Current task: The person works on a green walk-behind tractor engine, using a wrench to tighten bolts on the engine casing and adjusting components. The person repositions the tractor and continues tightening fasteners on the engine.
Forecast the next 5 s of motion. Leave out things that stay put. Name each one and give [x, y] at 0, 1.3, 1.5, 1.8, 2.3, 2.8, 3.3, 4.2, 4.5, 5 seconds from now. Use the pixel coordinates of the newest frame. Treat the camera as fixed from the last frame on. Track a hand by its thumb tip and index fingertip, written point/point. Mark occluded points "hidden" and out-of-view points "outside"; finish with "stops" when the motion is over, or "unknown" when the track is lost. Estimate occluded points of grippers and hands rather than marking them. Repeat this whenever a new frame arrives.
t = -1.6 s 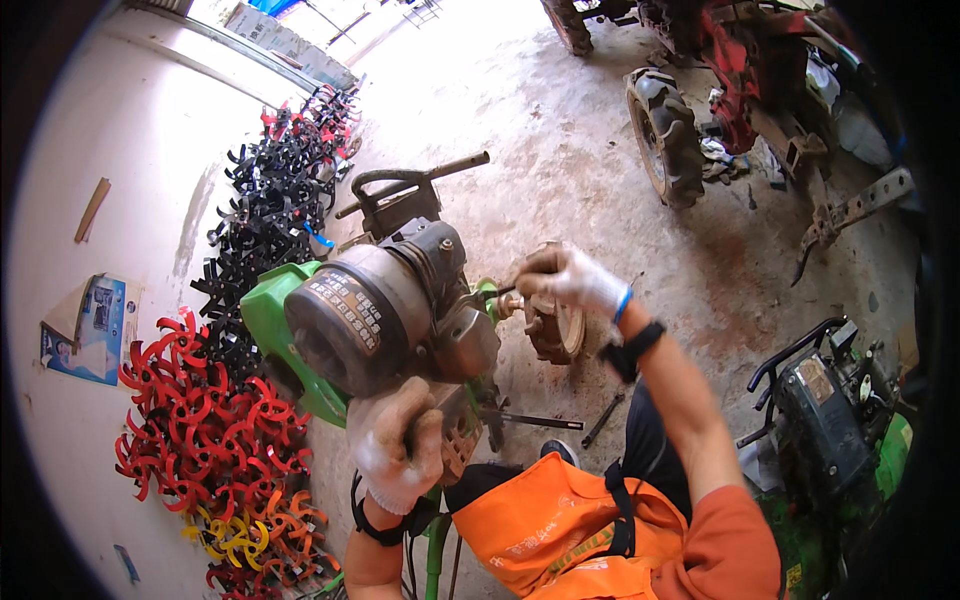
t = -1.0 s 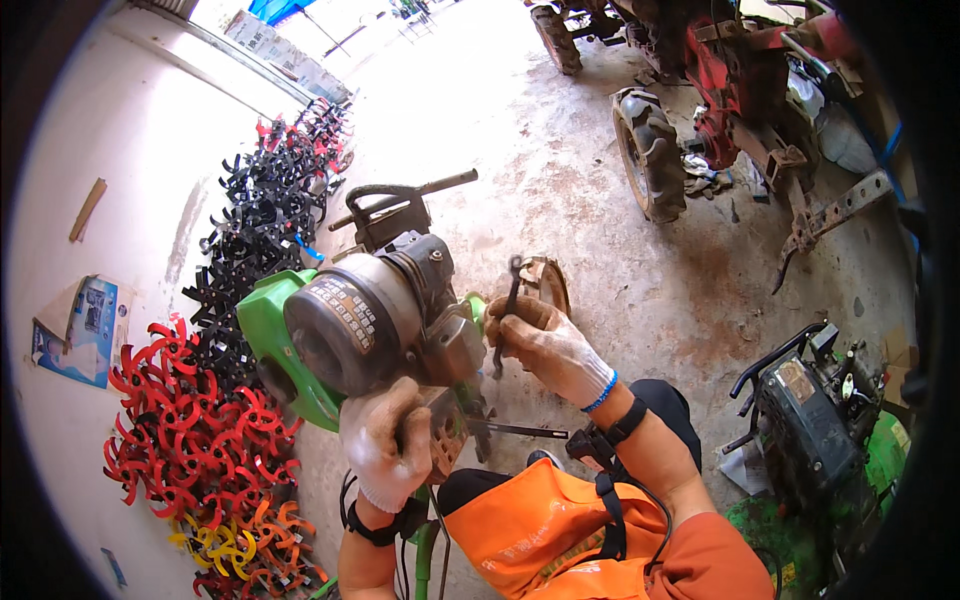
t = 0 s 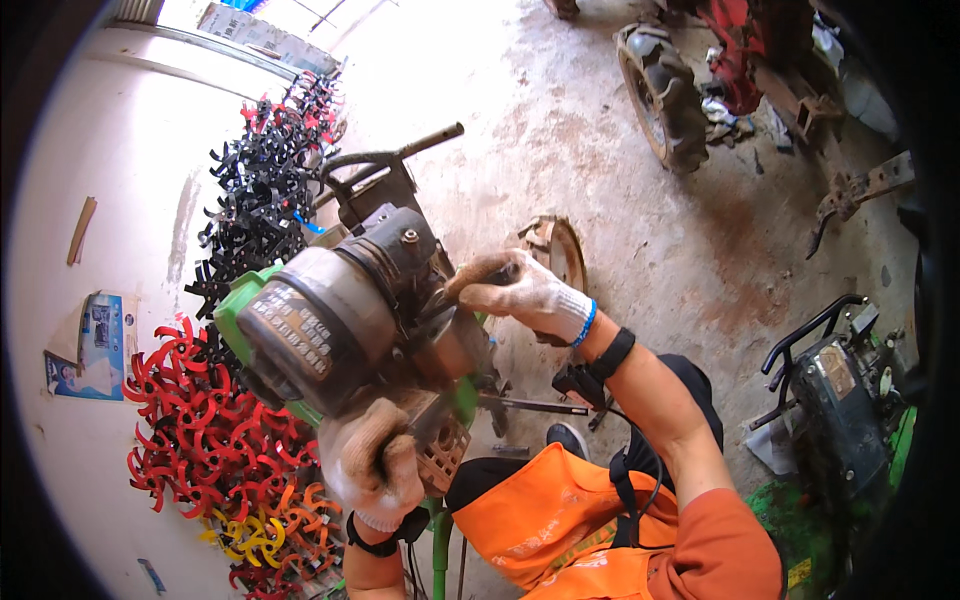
dark metal socket wrench: [477, 285] [441, 245] [438, 239] [447, 232] [459, 222] [494, 295] [506, 314] [438, 287] hidden hidden
left hand: [408, 437]/[388, 406] [398, 454]/[380, 433] [402, 451]/[385, 423] [404, 436]/[395, 424] [409, 437]/[389, 403] [474, 391]/[433, 351] [465, 388]/[452, 349] [472, 378]/[456, 372] [453, 386]/[442, 377] [449, 389]/[442, 380]
right hand: [460, 296]/[448, 293] [423, 291]/[418, 265] [421, 285]/[424, 257] [425, 241]/[431, 247] [444, 221]/[441, 238] [501, 256]/[499, 260] [507, 270]/[501, 283] [426, 318]/[450, 301] [453, 322]/[462, 303] [465, 339]/[467, 322]

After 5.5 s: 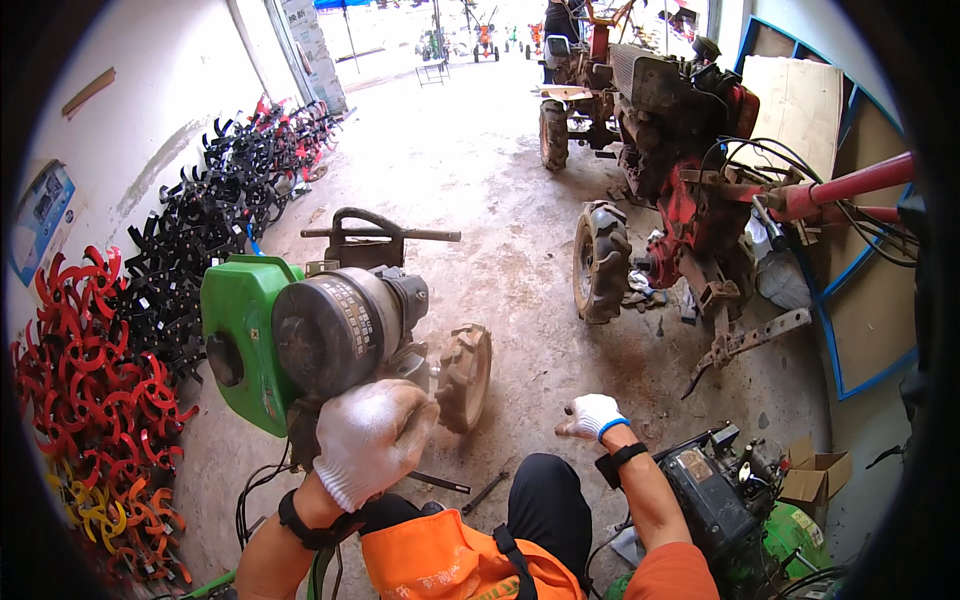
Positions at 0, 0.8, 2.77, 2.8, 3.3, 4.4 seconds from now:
dark metal socket wrench: hidden [523, 271] [306, 301] [311, 307] [319, 304] [450, 335]
green walk-behind tractor: [348, 342] [348, 342] [342, 374] [342, 376] [313, 354] [309, 364]
left hand: [432, 406]/[424, 405] [440, 419]/[422, 416] [294, 431]/[296, 436] [291, 433]/[292, 437] [261, 363]/[250, 362] [299, 305]/[299, 276]
right hand: [559, 413]/[565, 407] [549, 260]/[541, 247] [309, 266]/[316, 287] [312, 271]/[320, 293] [316, 279]/[322, 304] [475, 312]/[484, 312]

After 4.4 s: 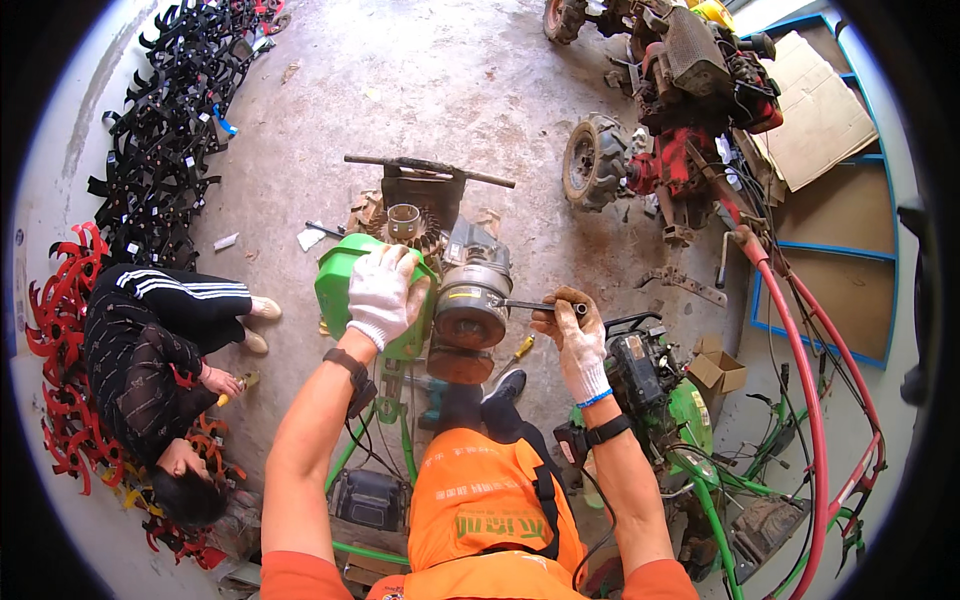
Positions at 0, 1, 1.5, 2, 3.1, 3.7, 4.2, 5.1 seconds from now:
dark metal socket wrench: [542, 307] [512, 311] [495, 308] [469, 298] stops
left hand: [422, 280]/[416, 257] [385, 335]/[377, 305] [343, 387]/[334, 377] [334, 394]/[329, 385] [357, 362]/[340, 334] [343, 378]/[328, 356] [351, 367]/[336, 344] [353, 376]/[341, 357]
right hand: [560, 302]/[558, 292] [522, 324]/[518, 309] [510, 326]/[507, 309] [471, 306]/[479, 293] stops

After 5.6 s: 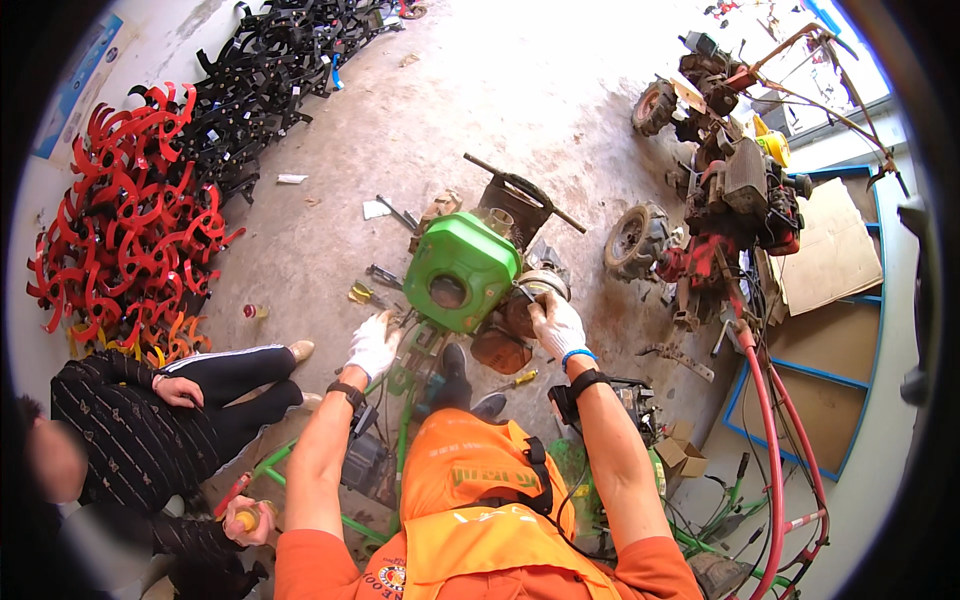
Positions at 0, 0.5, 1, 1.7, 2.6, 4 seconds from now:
left hand: [397, 332]/[389, 313] [394, 337]/[384, 318] [396, 339]/[386, 321] [386, 346]/[376, 330] [370, 355]/[358, 341] [369, 362]/[358, 351]

